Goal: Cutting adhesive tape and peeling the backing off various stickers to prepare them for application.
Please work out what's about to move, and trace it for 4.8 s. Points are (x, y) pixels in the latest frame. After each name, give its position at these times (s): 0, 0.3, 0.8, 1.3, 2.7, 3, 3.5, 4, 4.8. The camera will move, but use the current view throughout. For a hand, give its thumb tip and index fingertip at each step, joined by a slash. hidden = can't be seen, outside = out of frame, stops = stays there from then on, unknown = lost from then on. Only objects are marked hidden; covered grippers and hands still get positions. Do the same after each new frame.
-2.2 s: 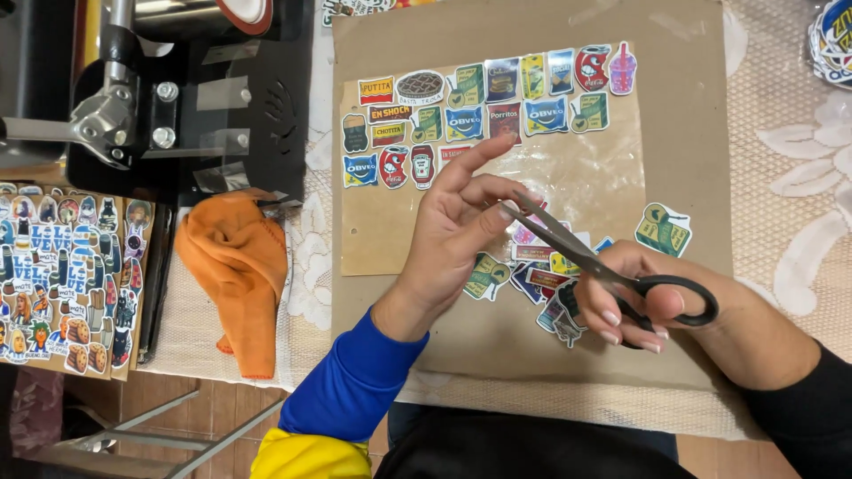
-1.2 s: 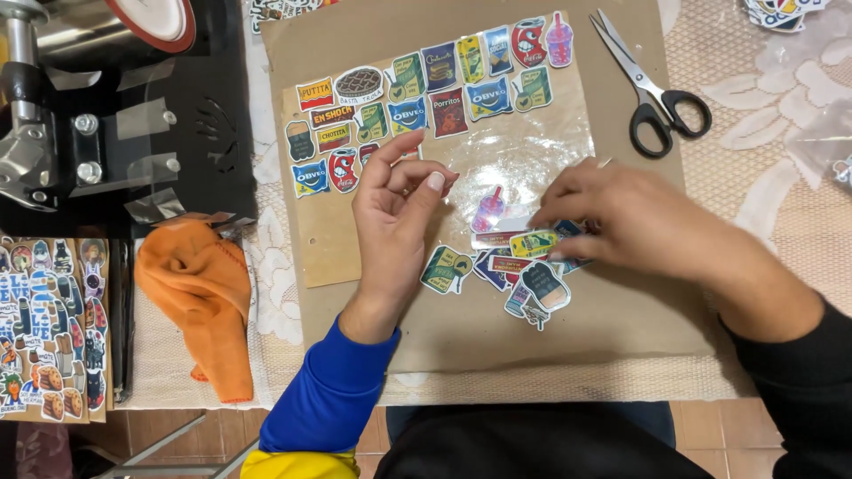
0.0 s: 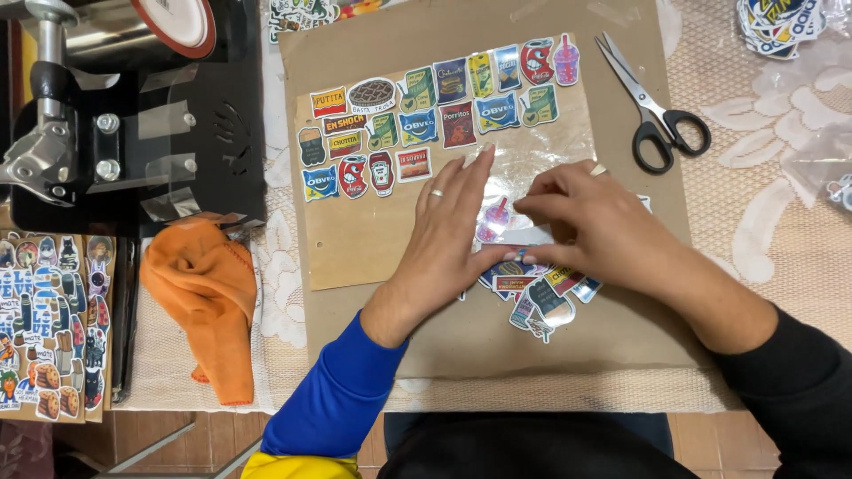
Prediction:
blue Anti Social sticker: (530, 236) (527, 240) (534, 235) (531, 235) (572, 107) (583, 98) (614, 155) stops
yellow-green can sticker: (578, 251) (582, 252) (589, 253) (589, 253) (589, 253) (589, 253) (595, 252) (611, 212) (597, 206)
blue Anti Social sticker: (586, 289) (586, 289) (586, 289) (586, 289) (586, 289) (586, 289) (586, 289) (594, 258) (530, 249)
yellow and red Chotita sticker: (563, 279) (563, 279) (563, 279) (563, 279) (563, 279) (563, 279) (563, 279) (582, 250) (574, 296)
left hand: (512, 250)/(487, 149) (512, 268)/(483, 150) (488, 214)/(462, 131) (510, 236)/(485, 156) (464, 202)/(418, 138) (466, 202)/(422, 137) (469, 197)/(429, 140) (476, 206)/(435, 138) (512, 244)/(482, 154)
right hand: (530, 250)/(518, 208) (541, 259)/(538, 224) (545, 228)/(556, 231) (564, 208)/(562, 211) (586, 126)/(577, 111) (599, 128)/(590, 111) (606, 288)/(585, 246) (599, 243)/(578, 231) (600, 273)/(595, 251)

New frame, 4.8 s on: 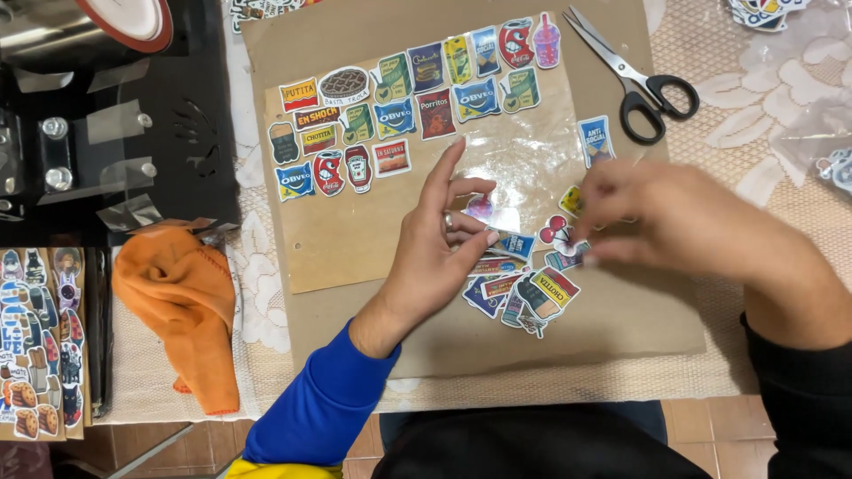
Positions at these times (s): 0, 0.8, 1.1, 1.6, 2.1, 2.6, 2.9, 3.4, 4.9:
teal can sticker: (564, 258) (565, 259) (573, 243) (554, 284) (554, 299) (541, 284) (532, 248) (555, 89) (549, 105)
blue Anti Social sticker: (513, 245) (504, 268) stops
left hand: (496, 239)/(460, 146) (496, 234)/(463, 147) (487, 230)/(458, 148) (504, 274)/(513, 272) (533, 287)/(524, 283) (519, 281)/(509, 272) (511, 259)/(445, 236) (488, 233)/(417, 157) (484, 229)/(483, 176)
right hand: (587, 265)/(581, 243) (588, 261)/(584, 245) (582, 250)/(586, 242) (564, 267)/(566, 265) (543, 276)/(547, 273) (537, 273)/(541, 268) (548, 239)/(544, 235) (567, 79)/(576, 51) (548, 101)/(557, 77)

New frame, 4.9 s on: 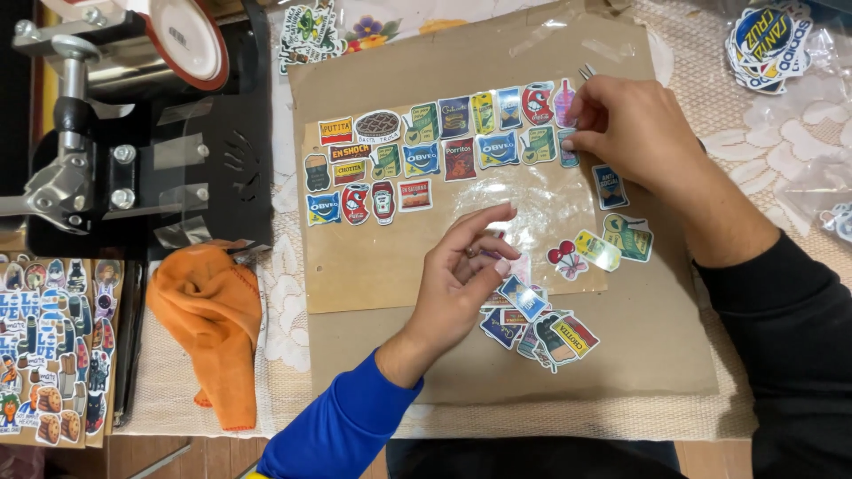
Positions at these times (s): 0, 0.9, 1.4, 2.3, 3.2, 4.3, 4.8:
green juice-box sticker: (630, 238) (630, 238) (630, 238) (630, 238) (677, 217) (514, 345) (494, 335)
left hand: (507, 260)/(507, 211) (496, 251)/(487, 194) (319, 203)/(296, 174) (313, 207)/(269, 174) (322, 206)/(279, 173) (493, 335)/(504, 326) (502, 374)/(511, 346)
right hand: (567, 144)/(576, 124) (529, 193)/(525, 192) (638, 262)/(629, 176) (641, 254)/(641, 163) (685, 228)/(711, 144) (562, 353)/(556, 338) (554, 329)/(529, 322)

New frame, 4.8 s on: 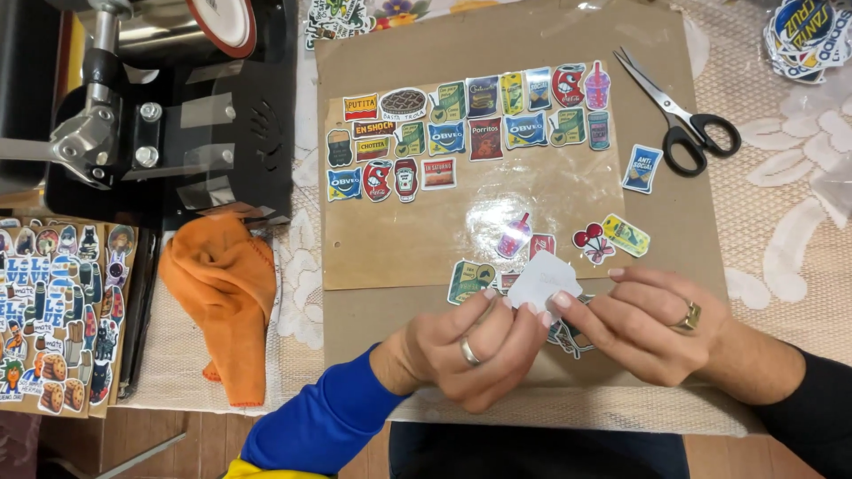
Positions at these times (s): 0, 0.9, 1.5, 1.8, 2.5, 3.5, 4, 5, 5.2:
green juice-box sticker: (545, 286) (548, 286) (545, 297) (544, 294) (531, 286) (550, 220) (474, 189) (457, 174) hidden
left hand: (534, 346)/(543, 320) (518, 331)/(535, 300) (517, 347)/(532, 312) (522, 335)/(532, 309) (497, 321)/(512, 296) (524, 274)/(494, 264) (479, 238)/(454, 212) (514, 243)/(483, 196) (512, 240)/(484, 189)
right hand: (585, 306)/(559, 299) (571, 294)/(548, 292) (564, 308)/(546, 303) (564, 302)/(546, 301) (562, 303)/(552, 293) (572, 215)/(555, 208) (483, 180)/(483, 154) (457, 171)/(460, 149) (340, 130)/(348, 123)

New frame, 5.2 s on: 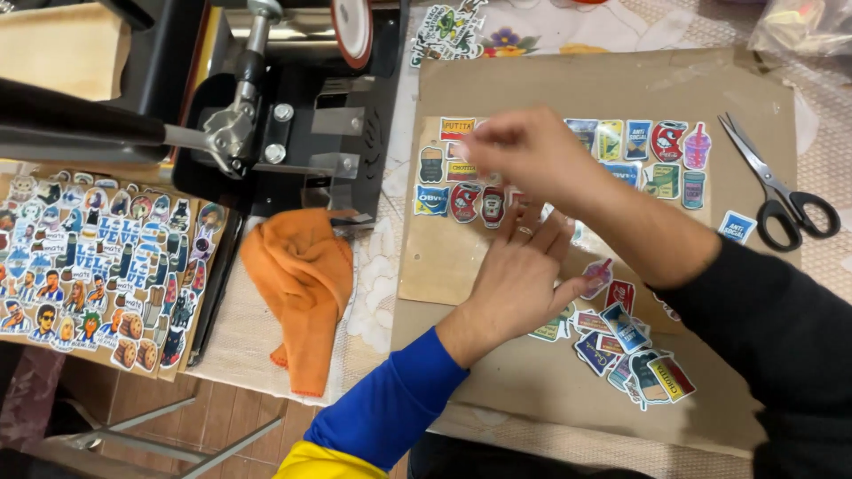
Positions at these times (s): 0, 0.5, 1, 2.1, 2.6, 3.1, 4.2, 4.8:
strip of clear tape: hidden (369, 97) (373, 95) hidden hidden (606, 310) (605, 305) (616, 308)
left hand: (602, 280)/(572, 224) (579, 269)/(566, 231) (569, 265)/(565, 230) (562, 263)/(563, 252) (586, 316)/(595, 322) (596, 341)/(606, 337) (595, 338)/(602, 329) (598, 328)/(600, 326)
right hand: (460, 152)/(463, 144) (368, 74)/(378, 97) (375, 66)/(381, 94) (540, 186)/(544, 186) (660, 312)/(648, 309) (635, 311)/(624, 311) (634, 302)/(626, 310) (641, 305)/(636, 306)

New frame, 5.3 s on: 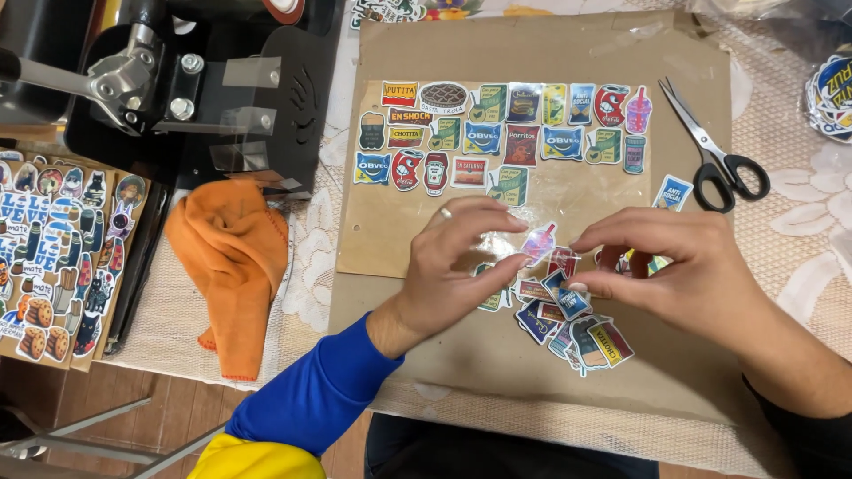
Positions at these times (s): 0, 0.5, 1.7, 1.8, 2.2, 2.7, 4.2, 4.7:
black-handled scissors: (711, 150) (711, 150) (711, 150) (711, 150) (711, 150) (711, 150) (738, 271) (641, 297)
strip of clear tape: (552, 266) (561, 250) (556, 249) (553, 246) (542, 241) (549, 236) (661, 220) (640, 223)
left hand: (525, 258)/(517, 230) (528, 261)/(534, 226) (532, 258)/(535, 241) (531, 253)/(534, 238) (538, 264)/(514, 189) (534, 237)/(533, 225) (628, 235)/(636, 213) (619, 232)/(618, 225)
right hand: (571, 288)/(576, 252) (580, 256)/(574, 252) (576, 263)/(582, 255) (576, 258)/(581, 252) (575, 252)/(567, 250) (606, 246)/(597, 203) (662, 334)/(694, 280) (599, 349)/(626, 301)

